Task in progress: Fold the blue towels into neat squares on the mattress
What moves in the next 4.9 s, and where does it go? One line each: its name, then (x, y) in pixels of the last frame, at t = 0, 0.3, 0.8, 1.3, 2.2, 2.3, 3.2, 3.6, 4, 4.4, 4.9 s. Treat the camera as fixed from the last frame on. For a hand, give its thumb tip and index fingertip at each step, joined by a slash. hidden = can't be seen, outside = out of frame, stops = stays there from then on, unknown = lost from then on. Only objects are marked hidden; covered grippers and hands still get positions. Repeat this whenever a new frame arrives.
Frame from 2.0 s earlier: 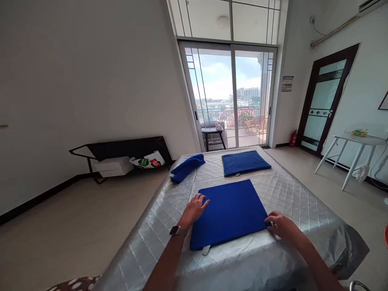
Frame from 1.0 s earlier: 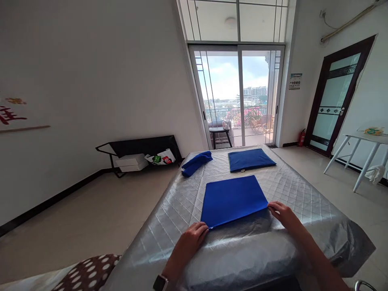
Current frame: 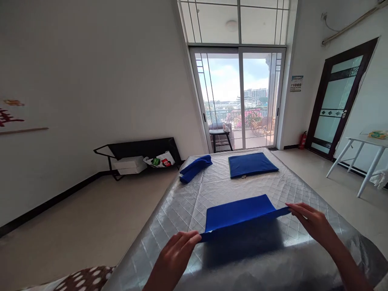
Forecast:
blue towel with white tag: (241, 217) (249, 212) (252, 164) (251, 154) (250, 163) (250, 164) (252, 165) (253, 171) (258, 187) (259, 186) (257, 184)
stack of blue and green towels: (252, 164) (252, 164) (252, 164) (252, 164) (252, 164) (252, 164) (252, 166) (253, 173) (258, 190) stops
left hand: (191, 243)/(202, 238) (189, 214)/(205, 211) (222, 144)/(227, 147) (232, 165)/(235, 165) (234, 177)/(237, 177) (235, 177)/(237, 178) (238, 173)/(233, 173) (235, 178)/(231, 180) (235, 195)/(228, 193) (244, 212)/(242, 201) (236, 201)/(241, 195)
right hand: (292, 211)/(282, 204) (302, 188)/(293, 181) (275, 138)/(272, 139) (273, 155)/(270, 156) (274, 170)/(270, 169) (274, 171)/(270, 171) (271, 169)/(275, 169) (277, 170)/(277, 169) (287, 191)/(287, 190) (288, 193)/(289, 194) (282, 164)/(282, 166)

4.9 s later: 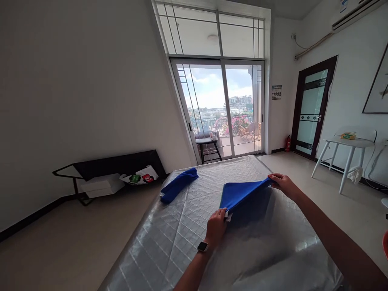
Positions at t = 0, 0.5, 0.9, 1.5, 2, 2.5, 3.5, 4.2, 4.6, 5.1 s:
blue towel with white tag: (244, 196) (232, 211) (219, 245) (217, 194) (221, 221) (223, 234) stops
stack of blue and green towels: (246, 201) (230, 214) (216, 248) (216, 198) (220, 224) (222, 237) stops
left hand: (224, 217)/(229, 209) (192, 210)/(190, 202) (174, 203)/(172, 199) (184, 220)/(188, 215) (184, 269)/(194, 261) (177, 290)/(193, 281) (210, 260)/(197, 246) (237, 222)/(233, 210) (218, 224)/(212, 215) (196, 235)/(189, 227)
right hand: (266, 174)/(266, 176) (269, 185)/(271, 181) (256, 182)/(258, 178) (249, 196)/(246, 194) (266, 226)/(261, 231) (261, 241)/(259, 239) (250, 236)/(248, 221) (244, 216)/(245, 205) (243, 215)/(244, 204) (238, 199)/(239, 192)

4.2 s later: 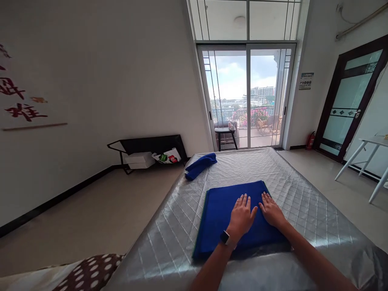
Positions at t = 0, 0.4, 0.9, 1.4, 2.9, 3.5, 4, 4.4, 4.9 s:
left hand: (253, 208)/(249, 197) (235, 206)/(229, 198) (214, 211)/(208, 204) (256, 197)/(255, 189) (258, 195)/(256, 189) (219, 194)/(213, 189) (216, 193)/(216, 188) (260, 203)/(256, 194) (221, 208)/(212, 201)
right hand: (260, 204)/(261, 194) (259, 203)/(260, 194) (255, 188)/(256, 181) (256, 190)/(256, 183) (256, 192)/(256, 183) (254, 188)/(257, 182) (256, 192)/(258, 185) stops

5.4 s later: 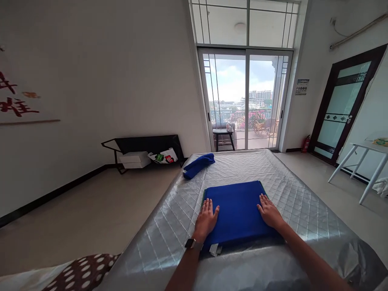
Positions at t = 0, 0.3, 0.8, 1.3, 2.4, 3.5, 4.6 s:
left hand: (216, 207)/(210, 200) (231, 205)/(225, 196) (235, 215)/(232, 205) (213, 228)/(207, 214) (241, 228)/(236, 214) (221, 242)/(227, 232) (214, 236)/(224, 226)
right hand: (257, 205)/(258, 196) (257, 205)/(257, 196) (257, 205)/(258, 196) (261, 210)/(260, 200) (260, 218)/(260, 206) (262, 218)/(255, 213) (263, 220)/(255, 215)

